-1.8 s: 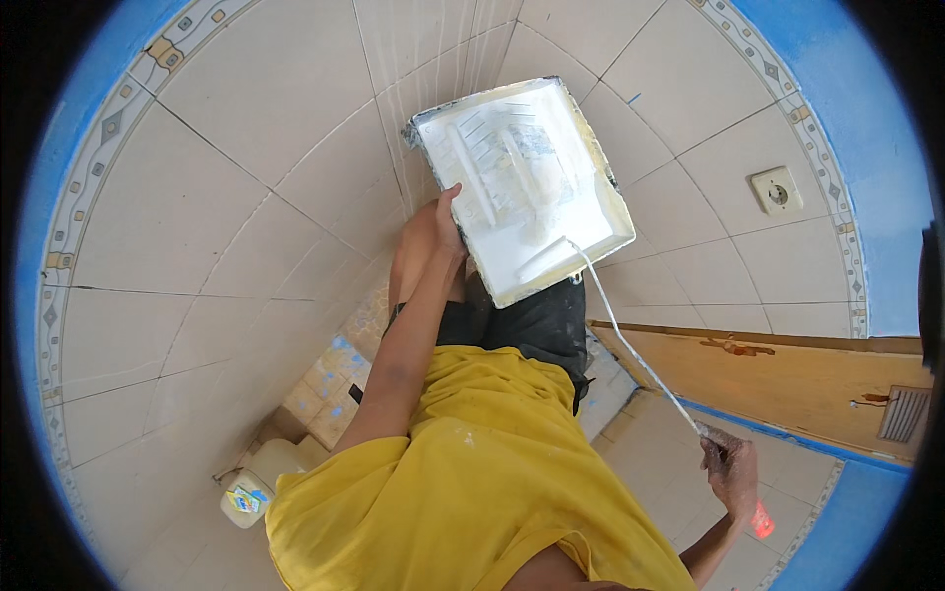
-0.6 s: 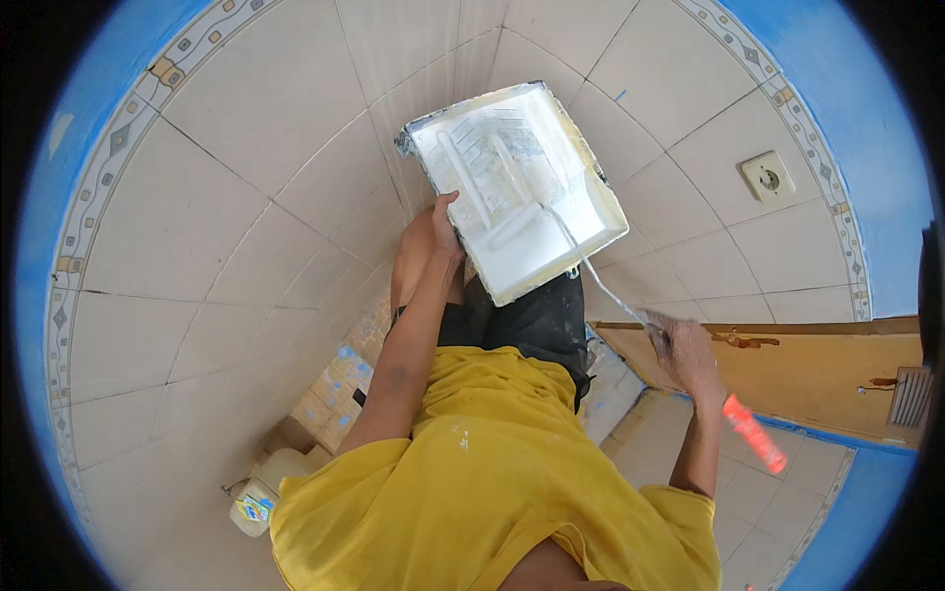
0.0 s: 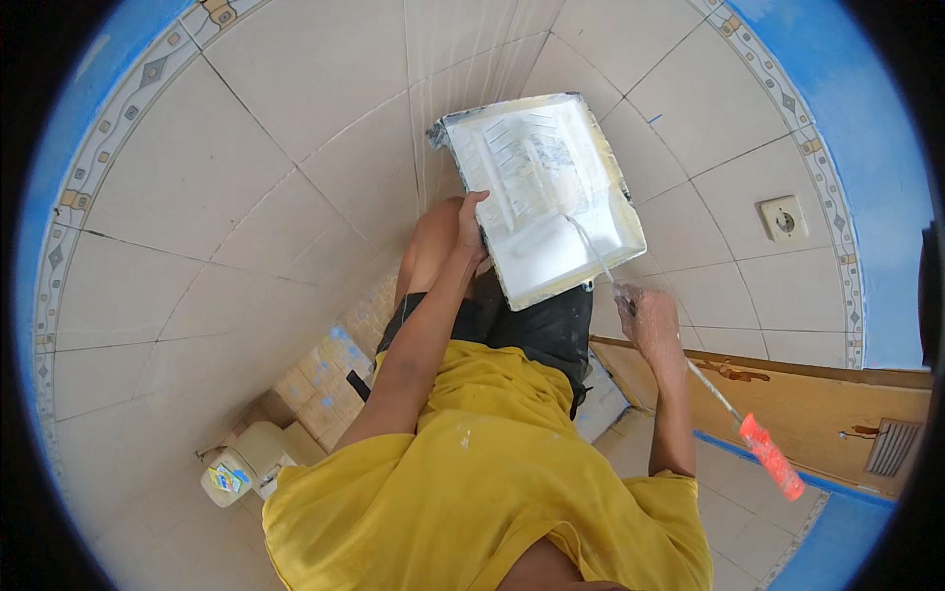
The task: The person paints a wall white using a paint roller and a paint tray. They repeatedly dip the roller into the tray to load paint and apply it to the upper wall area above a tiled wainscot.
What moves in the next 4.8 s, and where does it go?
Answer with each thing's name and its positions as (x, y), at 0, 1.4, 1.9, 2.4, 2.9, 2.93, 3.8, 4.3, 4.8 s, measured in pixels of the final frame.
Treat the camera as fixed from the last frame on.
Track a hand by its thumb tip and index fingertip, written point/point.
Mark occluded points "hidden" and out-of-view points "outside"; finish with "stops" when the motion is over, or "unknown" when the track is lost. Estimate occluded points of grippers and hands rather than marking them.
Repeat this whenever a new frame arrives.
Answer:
paint roller with orange handle: (638, 312) (623, 322) (599, 263) (613, 278) (623, 303) (624, 301) (641, 303) (628, 275) (629, 255)
right hand: (625, 301)/(624, 292) (618, 320)/(619, 304) (586, 241)/(588, 219) (603, 262)/(602, 243) (618, 297)/(614, 277) (618, 292)/(614, 272) (636, 304)/(634, 286) (621, 271)/(620, 253) (625, 251)/(625, 231)

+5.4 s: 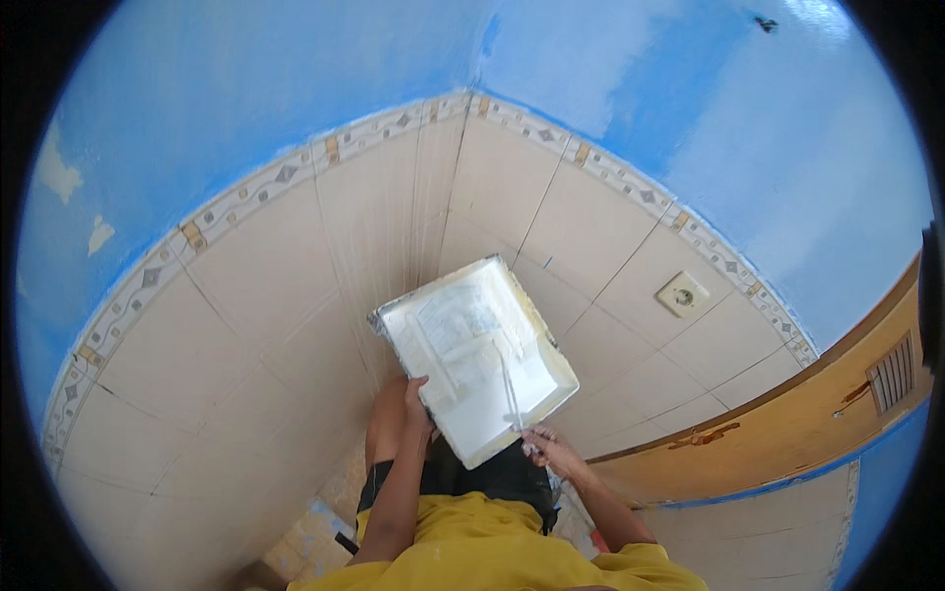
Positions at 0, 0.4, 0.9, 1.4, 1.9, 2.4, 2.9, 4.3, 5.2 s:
white paint tray: (475, 359) (458, 361) stops
paint roller with orange handle: (526, 434) (541, 395) (672, 171) (687, 136) (654, 188) (653, 188) (584, 286) (568, 246) (544, 269)
left hand: (425, 377)/(433, 365) (398, 373)/(409, 366) (397, 383)/(407, 374) (399, 385)/(410, 373) (402, 385)/(412, 375) (400, 389)/(411, 376) (399, 393)/(411, 378) stops
right hand: (526, 432)/(524, 439) (542, 408)/(538, 407) (691, 133)/(678, 124) (708, 86)/(701, 81) (670, 149)/(659, 146) (674, 146)/(662, 139) (601, 257)/(595, 248) (590, 213)/(582, 204) (562, 238)/(555, 234)

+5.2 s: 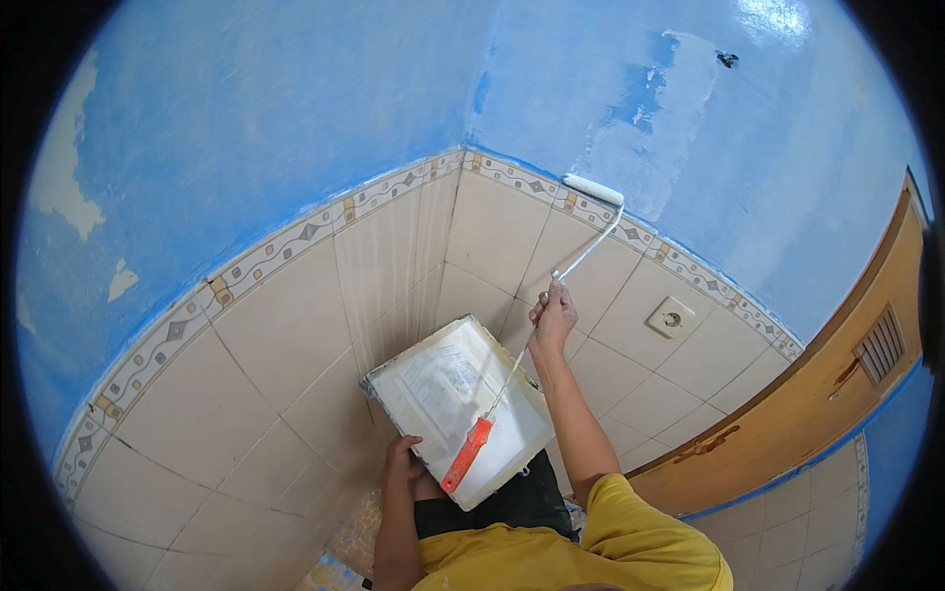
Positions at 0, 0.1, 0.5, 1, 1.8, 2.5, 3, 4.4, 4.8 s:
paint roller with orange handle: (542, 310) (543, 294) (606, 157) (552, 278) (616, 304) (643, 292) (617, 353) (739, 161) (656, 320)
right hand: (555, 280)/(549, 277) (558, 261)/(549, 260) (631, 97)/(622, 102) (572, 244)/(562, 241) (632, 276)/(624, 270) (660, 256)/(653, 260) (629, 330)/(626, 319) (753, 104)/(748, 104) (672, 290)/(662, 282)

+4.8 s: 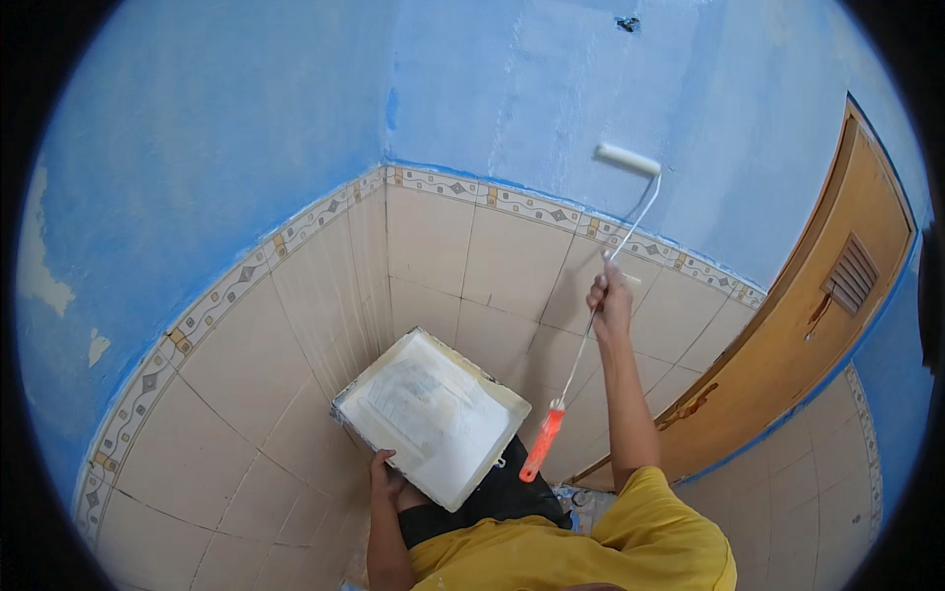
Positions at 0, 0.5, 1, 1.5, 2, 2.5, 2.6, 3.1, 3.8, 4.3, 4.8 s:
paint roller with orange handle: (601, 295) (604, 350) (633, 301) (702, 140) (661, 238) (605, 352) (603, 348) (636, 246) (701, 74) (617, 294) (636, 361)
right hand: (612, 263)/(602, 257) (614, 324)/(609, 315) (645, 272)/(637, 264) (710, 87)/(703, 92) (674, 194)/(665, 204) (615, 326)/(608, 321) (613, 321)/(605, 316) (651, 204)/(640, 205) (699, 19)/(697, 29) (629, 258)/(619, 264) (648, 336)/(643, 326)

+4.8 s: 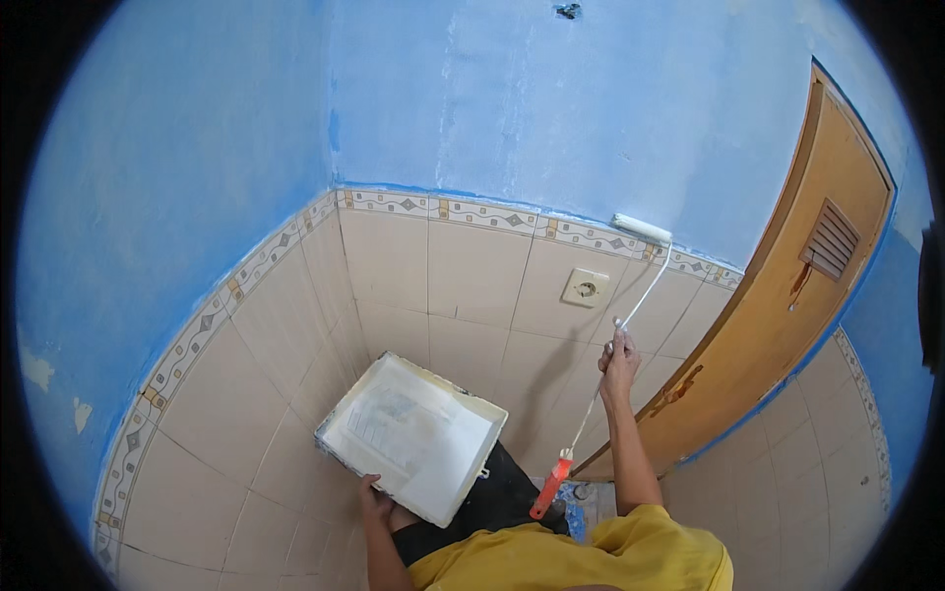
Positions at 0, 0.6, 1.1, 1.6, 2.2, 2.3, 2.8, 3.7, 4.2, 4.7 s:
paint roller with orange handle: (611, 358) (657, 249) (696, 86) (646, 266) (653, 364) (655, 363) (686, 288) (749, 124) (662, 347) (678, 372)
left hand: (376, 477)/(378, 462) (375, 479)/(378, 463) (377, 477)/(379, 463) (373, 477)/(379, 463) (345, 474)/(359, 457) (347, 475)/(359, 457) (352, 474)/(361, 456) (365, 477)/(370, 460) stops
right hand: (621, 330)/(615, 320) (669, 204)/(656, 211) (692, 26)/(686, 33) (655, 228)/(646, 245) (658, 346)/(654, 337) (658, 344)/(655, 336) (694, 256)/(684, 257) (746, 65)/(742, 68) (668, 322)/(665, 313) (683, 353)/(682, 345)

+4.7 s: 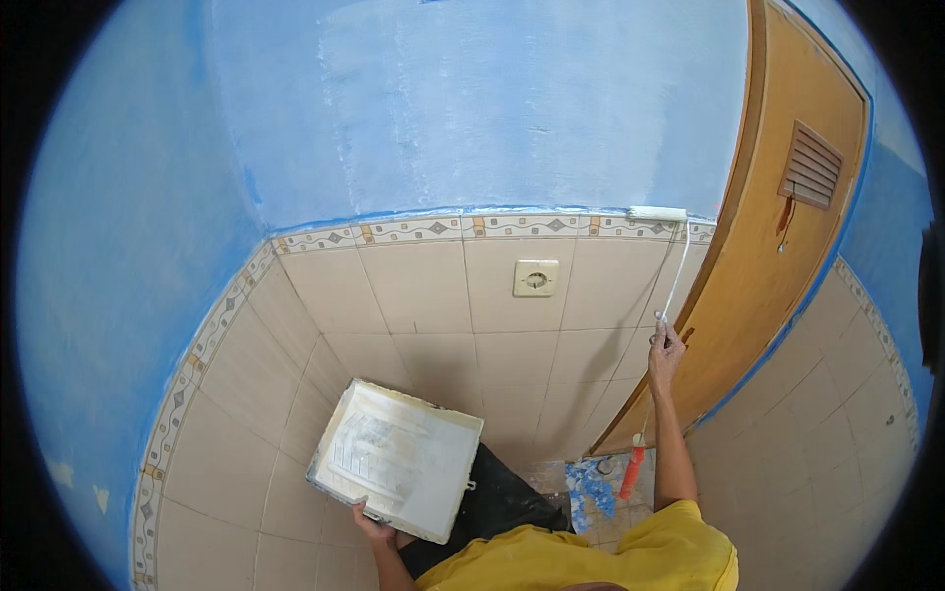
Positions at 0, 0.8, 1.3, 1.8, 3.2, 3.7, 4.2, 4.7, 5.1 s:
paint roller with orange handle: (659, 346) (701, 128) (708, 58) (669, 267) (666, 319) (681, 291) (686, 262) (714, 117) (703, 58)
right hand: (660, 325)/(659, 316) (697, 77)/(693, 81) outside (674, 232)/(669, 226) (668, 299)/(665, 292) (682, 264)/(679, 259) (691, 231)/(685, 230) (709, 71)/(701, 70) (696, 5)/(692, 5)

